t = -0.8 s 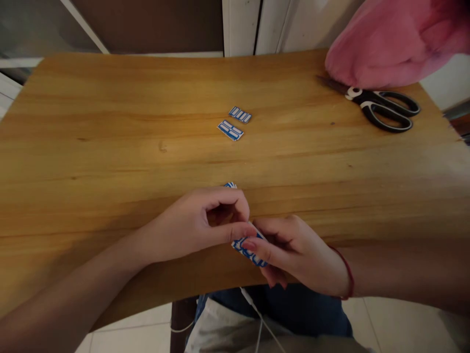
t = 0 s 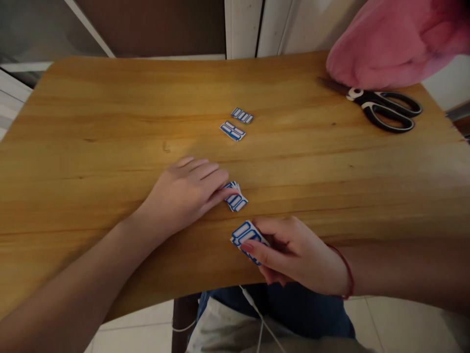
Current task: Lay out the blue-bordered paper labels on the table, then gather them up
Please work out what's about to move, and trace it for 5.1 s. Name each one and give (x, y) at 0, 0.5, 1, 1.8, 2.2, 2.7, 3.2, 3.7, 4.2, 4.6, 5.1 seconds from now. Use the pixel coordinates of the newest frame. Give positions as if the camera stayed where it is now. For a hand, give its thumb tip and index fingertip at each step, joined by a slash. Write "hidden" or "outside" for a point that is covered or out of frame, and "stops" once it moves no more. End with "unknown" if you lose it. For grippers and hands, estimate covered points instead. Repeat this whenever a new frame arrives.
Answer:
small pile of blue-bordered labels: (235, 197) (243, 191) (246, 182) stops
left hand: (232, 191)/(218, 196) (237, 197)/(234, 199) (242, 200)/(244, 205) (227, 186)/(204, 183) (257, 226)/(237, 228) (226, 182)/(201, 193) (249, 217)/(233, 216) (226, 189)/(206, 191) (241, 205)/(229, 177) (230, 201)/(237, 183) (254, 221)/(244, 222)
right hand: (240, 251)/(258, 259) (239, 253)/(260, 260) (243, 241)/(257, 255) (242, 244)/(257, 258) (240, 246)/(255, 256) (242, 243)/(259, 259) (241, 244)/(257, 257) (241, 242)/(259, 257) (240, 251)/(259, 259) stops

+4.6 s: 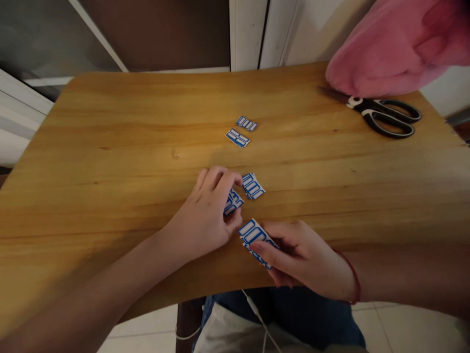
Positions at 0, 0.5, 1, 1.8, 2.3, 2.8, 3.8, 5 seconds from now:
stack of blue-bordered labels: (257, 241) (258, 242) (257, 242) (258, 243) (279, 168) (339, 150) (343, 150) (343, 150)
stack of long blue-bordered labels: (238, 138) (238, 138) (238, 138) (238, 138) (238, 138) (238, 138) (259, 186) (242, 239)
small pile of blue-bordered labels: (253, 186) (253, 186) (253, 186) (253, 186) (253, 186) (253, 186) hidden (270, 151)
small pile of blue-bordered labels: (233, 201) (231, 201) (229, 202) (229, 202) (247, 157) stops
left hand: (236, 205)/(243, 187) (261, 224)/(251, 225) (234, 189)/(216, 182) (234, 189)/(228, 201) (224, 175)/(216, 180) (222, 154)/(215, 146) (280, 201)/(264, 183) (261, 197)/(274, 156)
right hand: (248, 253)/(266, 262) (249, 253)/(264, 259) (250, 248)/(265, 259) (251, 249)/(267, 260) (275, 163)/(284, 184) (328, 150)/(347, 147) (280, 207)/(269, 204) (255, 251)/(259, 253)

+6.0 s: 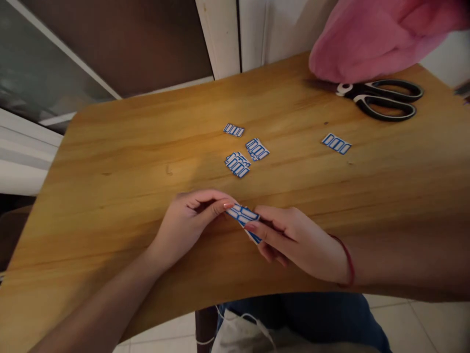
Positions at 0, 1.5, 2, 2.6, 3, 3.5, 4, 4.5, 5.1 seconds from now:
left hand: (229, 199)/(231, 205) (211, 183)/(199, 185) (239, 208)/(234, 223) (214, 180)/(197, 186) (244, 214)/(234, 219) (216, 184)/(197, 192) (240, 207)/(230, 214) (215, 186)/(198, 193) (233, 206)/(227, 214)
right hand: (245, 229)/(259, 243) (243, 230)/(263, 244) (239, 229)/(259, 237) stops

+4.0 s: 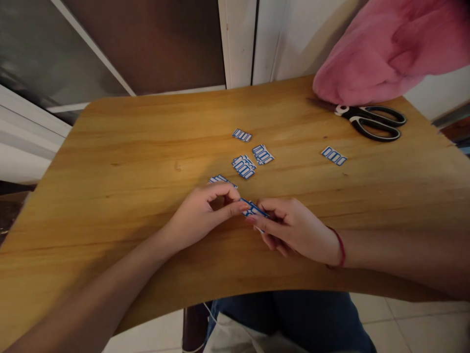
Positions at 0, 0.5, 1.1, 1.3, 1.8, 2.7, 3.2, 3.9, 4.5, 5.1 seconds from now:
stack of long blue-bordered labels: (253, 210) (250, 210) (251, 211) (252, 211) (251, 218) (250, 214) (254, 213) (325, 166) stops
stack of small blue-bordered labels: (242, 135) (242, 135) (242, 135) (242, 135) (242, 135) (242, 135) (242, 135) (242, 135) (243, 133) (238, 207)
small pile of long blue-bordered labels: (219, 180) (225, 187) (223, 183) (227, 187) (222, 185) stops
left hand: (248, 205)/(236, 212) (222, 185)/(205, 190) (242, 203)/(234, 211) (230, 188)/(233, 195) (234, 192)/(246, 204) (249, 212)/(253, 210) (245, 215)/(262, 203) (225, 197)/(225, 177) (244, 140)/(242, 132) (241, 211)/(237, 202)
right hand: (247, 220)/(260, 230) (249, 218)/(260, 231) (248, 220)/(262, 232) (250, 218)/(260, 231) (249, 220)/(268, 239) (244, 215)/(270, 227) (251, 217)/(255, 204) (322, 164)/(324, 162) (297, 152)/(299, 158) (254, 216)/(257, 217)

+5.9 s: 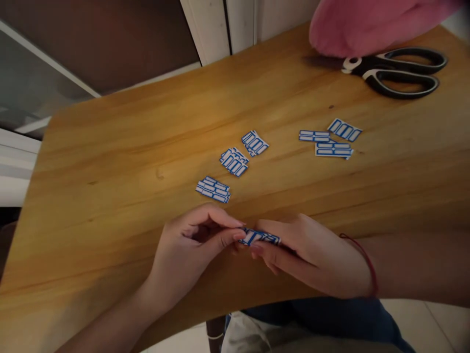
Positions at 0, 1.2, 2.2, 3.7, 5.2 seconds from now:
stack of small blue-bordered labels: (259, 238) (243, 236) (236, 258) (232, 263) (243, 268)
left hand: (245, 229)/(241, 230) (239, 252)/(229, 239) (197, 214)/(185, 223) (215, 252)/(214, 263) (206, 226)/(187, 230)
right hand: (252, 248)/(261, 260) (237, 240)/(250, 259) (230, 259)/(243, 281) (224, 277)/(246, 290) (225, 276)/(251, 289)

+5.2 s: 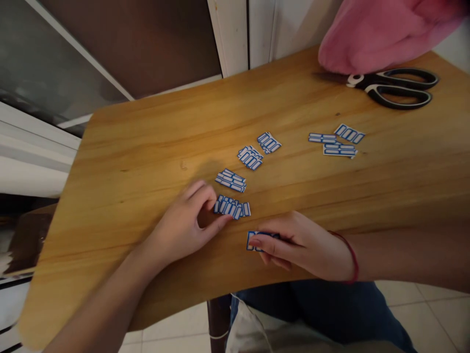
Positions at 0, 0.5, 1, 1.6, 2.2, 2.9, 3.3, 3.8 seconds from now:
stack of blue-bordered labels: (350, 134) (350, 134) (350, 134) (346, 135) (326, 142) (327, 147) (294, 171) (290, 181)
stack of long blue-bordered labels: (336, 146) (336, 146) (336, 146) (336, 146) (336, 148) (341, 151) (306, 176) (301, 185)
stack of small blue-bordered labels: (261, 241) (261, 229) (298, 136) (357, 131) (337, 142) (338, 148) (304, 173) (299, 183)
left hand: (224, 211)/(209, 212) (229, 212)/(241, 204) (209, 197)/(212, 184) (329, 142)/(322, 122) (327, 153)/(321, 144) (329, 156)/(333, 146) (302, 182)/(301, 182) (300, 193)/(294, 184)
right hand: (247, 245)/(267, 263) (253, 212)/(266, 246) (303, 128)/(286, 157) (357, 108)/(352, 140) (343, 146)/(336, 135) (347, 158)/(335, 150) (308, 178)/(302, 175) (302, 193)/(296, 182)

